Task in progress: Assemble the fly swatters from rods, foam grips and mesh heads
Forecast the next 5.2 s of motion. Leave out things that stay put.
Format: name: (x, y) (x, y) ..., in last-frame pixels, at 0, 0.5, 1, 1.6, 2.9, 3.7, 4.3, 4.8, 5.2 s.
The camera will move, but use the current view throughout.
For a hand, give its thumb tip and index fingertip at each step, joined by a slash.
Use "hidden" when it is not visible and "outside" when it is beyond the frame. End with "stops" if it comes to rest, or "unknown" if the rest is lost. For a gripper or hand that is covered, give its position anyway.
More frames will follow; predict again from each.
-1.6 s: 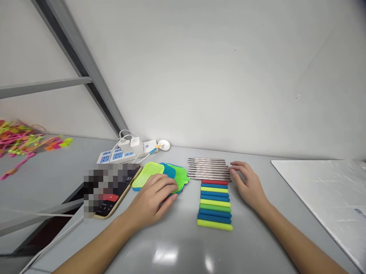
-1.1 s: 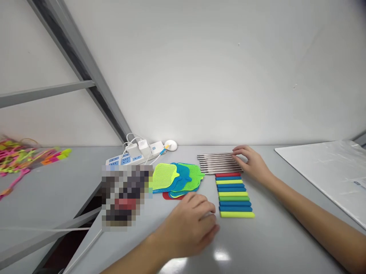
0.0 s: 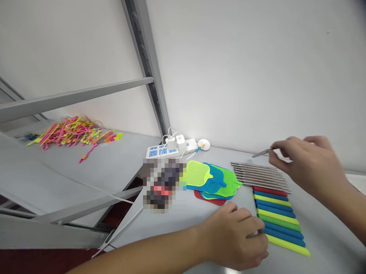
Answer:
telescopic steel rod: (265, 152) (356, 215) (338, 224) (314, 224) (300, 201) (294, 203) (279, 200) (276, 203) (268, 209)
neon yellow foam grip: (288, 245) (288, 245) (288, 245) (294, 244) (256, 218) (256, 215) hidden hidden hidden
left hand: (268, 254)/(260, 239) (298, 268)/(273, 236) (267, 237)/(265, 233) (274, 235)/(284, 237) (274, 221)/(264, 228) (273, 219)/(263, 226) (265, 207)/(251, 200) (262, 210)/(248, 197) (271, 221)/(258, 195)
right hand: (272, 151)/(275, 153) outside outside/(352, 184) (353, 180)/(337, 186) (362, 182)/(351, 189) (349, 189)/(342, 197) (307, 206)/(302, 203) (311, 208)/(307, 210) (296, 217)/(289, 215)

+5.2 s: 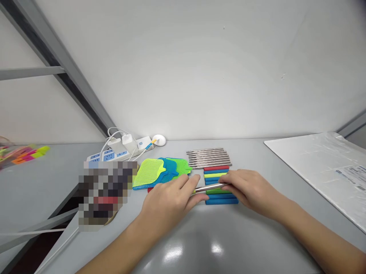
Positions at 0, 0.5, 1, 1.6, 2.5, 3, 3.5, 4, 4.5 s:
telescopic steel rod: (210, 187) (213, 192) (214, 197) (226, 189) (234, 171) (222, 191) (215, 196) (207, 219) (223, 171)
neon yellow foam grip: hidden (181, 197) (194, 202) hidden hidden hidden (252, 177) (253, 188) hidden
neon yellow mesh swatter head: (148, 172) (148, 172) (148, 172) (148, 172) (158, 169) (181, 232) (182, 241) (172, 251) (185, 167)
left hand: (205, 197)/(198, 179) (149, 153)/(185, 165) (192, 171)/(197, 184) (214, 207)/(217, 213) (162, 171)/(165, 176) (202, 212)/(196, 204) (206, 212)/(199, 207) (202, 240)/(197, 236) (152, 146)/(180, 151)
right hand: (225, 187)/(221, 187) (223, 191)/(221, 195) (219, 196)/(214, 197) (218, 201)/(212, 200) (232, 181)/(225, 180) (228, 194)/(217, 188) (229, 186)/(218, 187) (225, 212)/(210, 210) (233, 173)/(227, 168)

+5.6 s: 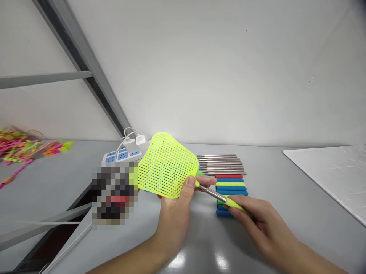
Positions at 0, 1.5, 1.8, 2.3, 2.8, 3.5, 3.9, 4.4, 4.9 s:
telescopic steel rod: (212, 193) (211, 178) (190, 205) (206, 179) (195, 180) (191, 216) (194, 213) (201, 210) (240, 213)
neon yellow foam grip: (236, 205) hidden (289, 201) (354, 198) outside outside outside outside hidden
neon yellow mesh swatter head: (167, 165) (137, 175) (112, 213) (46, 169) outside hidden hidden hidden hidden
left hand: (190, 176)/(205, 181) (188, 172)/(195, 178) (217, 194)/(220, 219) (174, 163)/(163, 186) (167, 165)/(165, 191) (172, 204)/(167, 238) (162, 201)/(163, 230) (166, 203)/(175, 226) (190, 205)/(205, 208)
right hand: (233, 209)/(233, 221) (249, 182)/(246, 177) (229, 207)/(236, 204) (278, 188)/(293, 196) (293, 188)/(306, 194) (324, 233)/(332, 241) outside outside outside

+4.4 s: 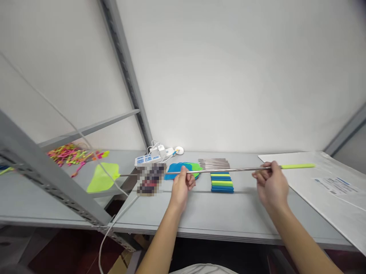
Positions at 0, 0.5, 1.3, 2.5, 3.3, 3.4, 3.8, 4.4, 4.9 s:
telescopic steel rod: (200, 171) (216, 171) (204, 181) (226, 193) (207, 195) (205, 195) (203, 195) (197, 196) (194, 190)
neon yellow foam grip: (298, 166) (315, 172) (293, 195) (290, 206) (258, 206) (249, 205) (243, 205) (231, 213) (225, 200)
neon yellow mesh swatter head: (104, 177) (125, 171) (116, 167) (171, 181) (152, 184) (149, 181) (148, 179) (149, 173) (147, 174)
left hand: (186, 165)/(189, 180) (195, 166)/(202, 173) (183, 172)/(188, 177) (185, 184)/(192, 185) (165, 181)/(171, 183) (162, 180)/(170, 183) (161, 181)/(175, 184) (162, 175)/(170, 178) (158, 174)/(169, 179)
right hand: (276, 161)/(267, 167) (293, 166)/(288, 174) (271, 186)/(266, 189) (263, 195)/(257, 199) (268, 199)/(260, 204) (256, 200)/(252, 206) (247, 198)/(240, 205) (226, 216)/(231, 225) (223, 201)/(230, 211)

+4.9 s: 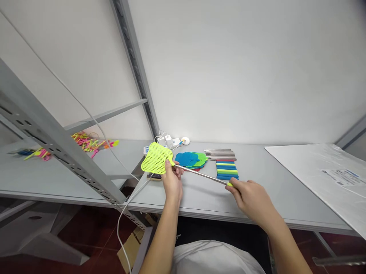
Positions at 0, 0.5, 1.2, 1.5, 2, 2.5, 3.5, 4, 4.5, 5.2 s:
telescopic steel rod: (201, 174) (198, 162) (200, 151) (205, 152) (206, 152) (250, 152) (247, 155) stops
neon yellow foam grip: (230, 185) (226, 174) (221, 163) hidden hidden hidden (253, 167) stops
neon yellow mesh swatter head: (157, 158) (154, 155) (166, 140) (181, 143) (187, 146) (242, 141) (240, 147) stops
telescopic steel rod: (218, 149) (218, 149) (218, 149) (218, 149) (218, 149) (218, 149) (214, 150) (219, 136) (250, 151) (244, 158)
blue foam grip: (227, 178) (227, 178) (227, 178) (227, 178) (227, 178) (227, 178) (227, 178) (227, 178) (225, 173) (214, 166)
left hand: (167, 159)/(177, 164) (167, 153)/(175, 157) (174, 139)/(183, 145) (190, 142)/(198, 151) (198, 146)/(208, 154) (219, 167)/(219, 172) (226, 182)/(219, 179) (224, 183)/(217, 177) (220, 177)/(217, 173) (222, 169)/(216, 167)
right hand: (229, 185)/(235, 194) (221, 170)/(228, 175) (223, 169)/(228, 174) (217, 164)/(223, 174) (211, 161)/(214, 171) (254, 160)/(257, 168) (210, 147)/(211, 149) (217, 136)/(219, 135) (244, 145)/(243, 147) (249, 149)/(247, 149)

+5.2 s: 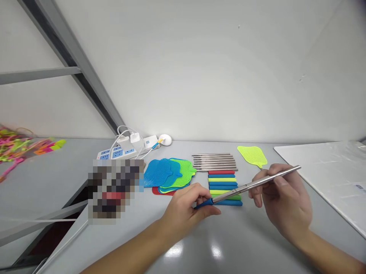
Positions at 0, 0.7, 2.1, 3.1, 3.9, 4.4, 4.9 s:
telescopic steel rod: (257, 183) (230, 195) (207, 169) (189, 146) (202, 171) (218, 178) (218, 178)
blue foam grip: (205, 203) (200, 199) (180, 182) (137, 169) (179, 183) (193, 187) (196, 187)
blue mesh swatter head: (158, 174) (158, 174) (158, 174) (175, 190) (233, 168) (259, 159) (257, 159)
left hand: (220, 211)/(210, 203) (209, 192)/(208, 199) (194, 186)/(188, 193) (181, 167)/(183, 165) (201, 182)/(206, 191) (209, 192)/(203, 202) (208, 192)/(201, 203)
right hand: (274, 176)/(272, 176) (238, 199)/(234, 196) (240, 189)/(242, 167) (234, 206)/(226, 193) unknown

